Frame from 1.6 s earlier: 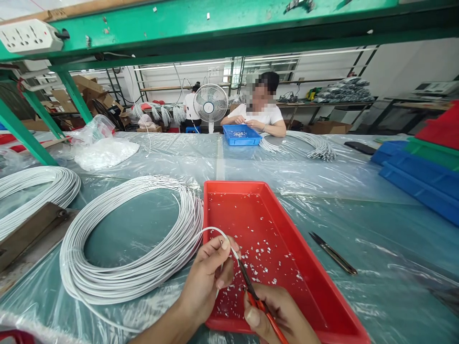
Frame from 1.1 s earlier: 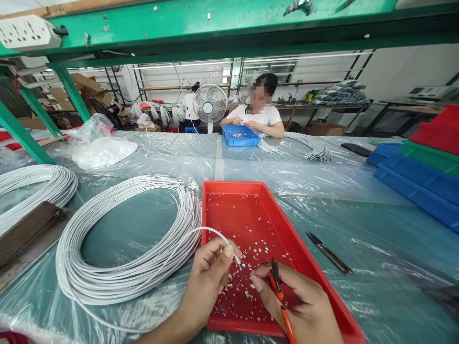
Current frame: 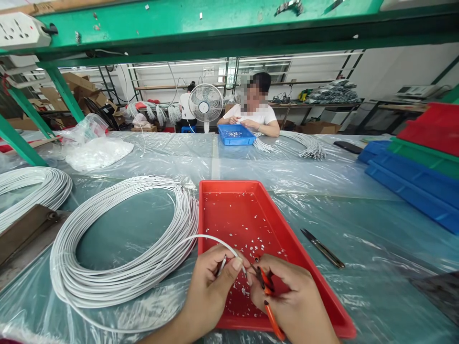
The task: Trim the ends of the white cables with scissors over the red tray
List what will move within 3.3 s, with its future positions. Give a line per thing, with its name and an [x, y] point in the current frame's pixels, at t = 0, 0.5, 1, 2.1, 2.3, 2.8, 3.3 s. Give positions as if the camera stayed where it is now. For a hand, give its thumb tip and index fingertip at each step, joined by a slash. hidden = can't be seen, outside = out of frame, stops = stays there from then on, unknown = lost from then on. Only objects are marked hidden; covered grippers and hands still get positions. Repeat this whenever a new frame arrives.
orange-handled scissors: [268, 298] [280, 290] [267, 294] [290, 265] [293, 263] [300, 268] [301, 282]
white cable: [221, 242] [222, 241] [221, 239] [259, 267] [262, 266] [260, 261] [237, 249]
white cable: [222, 265] [222, 260] [222, 260] [228, 272] [228, 274] [221, 270] [229, 274]
left hand: [242, 256]/[254, 272] [241, 254]/[249, 273] [242, 254]/[250, 267] [260, 280]/[260, 277] [265, 280]/[263, 294] [249, 269]/[253, 263] [251, 262]/[257, 250]
right hand: [260, 287]/[261, 294] [252, 277]/[254, 283] [259, 283]/[264, 290] [258, 253]/[273, 270] [264, 248]/[270, 263] [264, 255]/[274, 263] [265, 260]/[275, 273]

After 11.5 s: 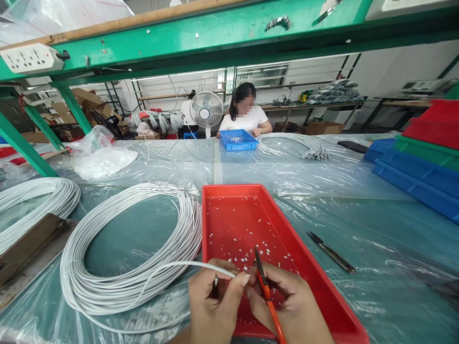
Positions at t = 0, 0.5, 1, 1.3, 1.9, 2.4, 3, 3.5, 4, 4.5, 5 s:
orange-handled scissors: [267, 292] [270, 302] [275, 290] [274, 291] [275, 302] [275, 287] [279, 286] [302, 305] [329, 329] [284, 283] [283, 285]
white cable: [212, 268] [214, 259] [213, 243] [214, 243] [216, 245] [222, 246] [220, 243] [239, 289] outside hidden hidden
white cable: [216, 281] [212, 275] [214, 263] [214, 260] [217, 264] [219, 264] [218, 261] [236, 272] [253, 283] [253, 284] [247, 258]
left hand: [241, 274]/[243, 286] [238, 264]/[233, 280] [229, 250]/[231, 274] [228, 247]/[233, 272] [234, 255]/[233, 272] [241, 258]/[240, 268] [240, 255]/[239, 266] unknown
right hand: [249, 290]/[251, 297] [254, 294]/[258, 305] [259, 274]/[256, 276] [257, 275]/[254, 279] [247, 282]/[251, 292] [251, 274]/[254, 287] [247, 279]/[253, 280] unknown

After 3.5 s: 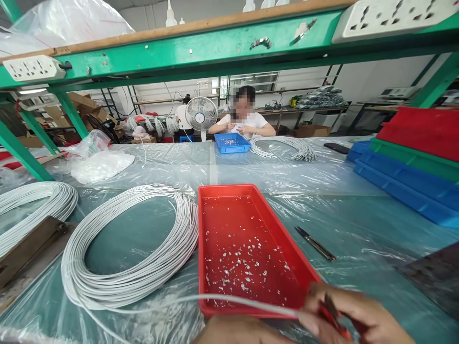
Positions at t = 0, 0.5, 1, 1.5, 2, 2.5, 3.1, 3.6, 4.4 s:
orange-handled scissors: [282, 281] [303, 298] [268, 264] [270, 268] [266, 273] [268, 275] [267, 276] [265, 275] [279, 261]
white cable: [231, 271] [256, 326] hidden hidden hidden hidden hidden hidden hidden
white cable: [228, 259] [244, 268] [243, 268] [238, 247] [242, 249] [242, 252] [241, 253] [240, 251] [251, 250]

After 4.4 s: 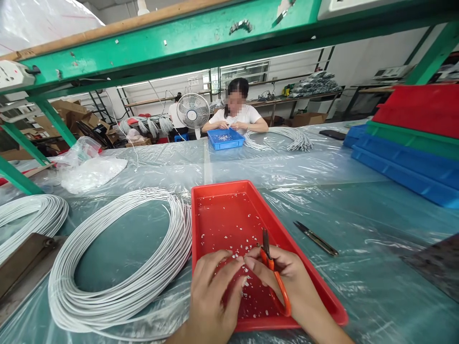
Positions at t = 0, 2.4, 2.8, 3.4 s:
orange-handled scissors: [273, 271] hidden hidden [250, 288]
white cable: [242, 260] [193, 241] [195, 241] [203, 249]
left hand: [240, 285]/[250, 271] [214, 248]/[216, 267] [216, 248]/[222, 261] [223, 255]/[225, 275]

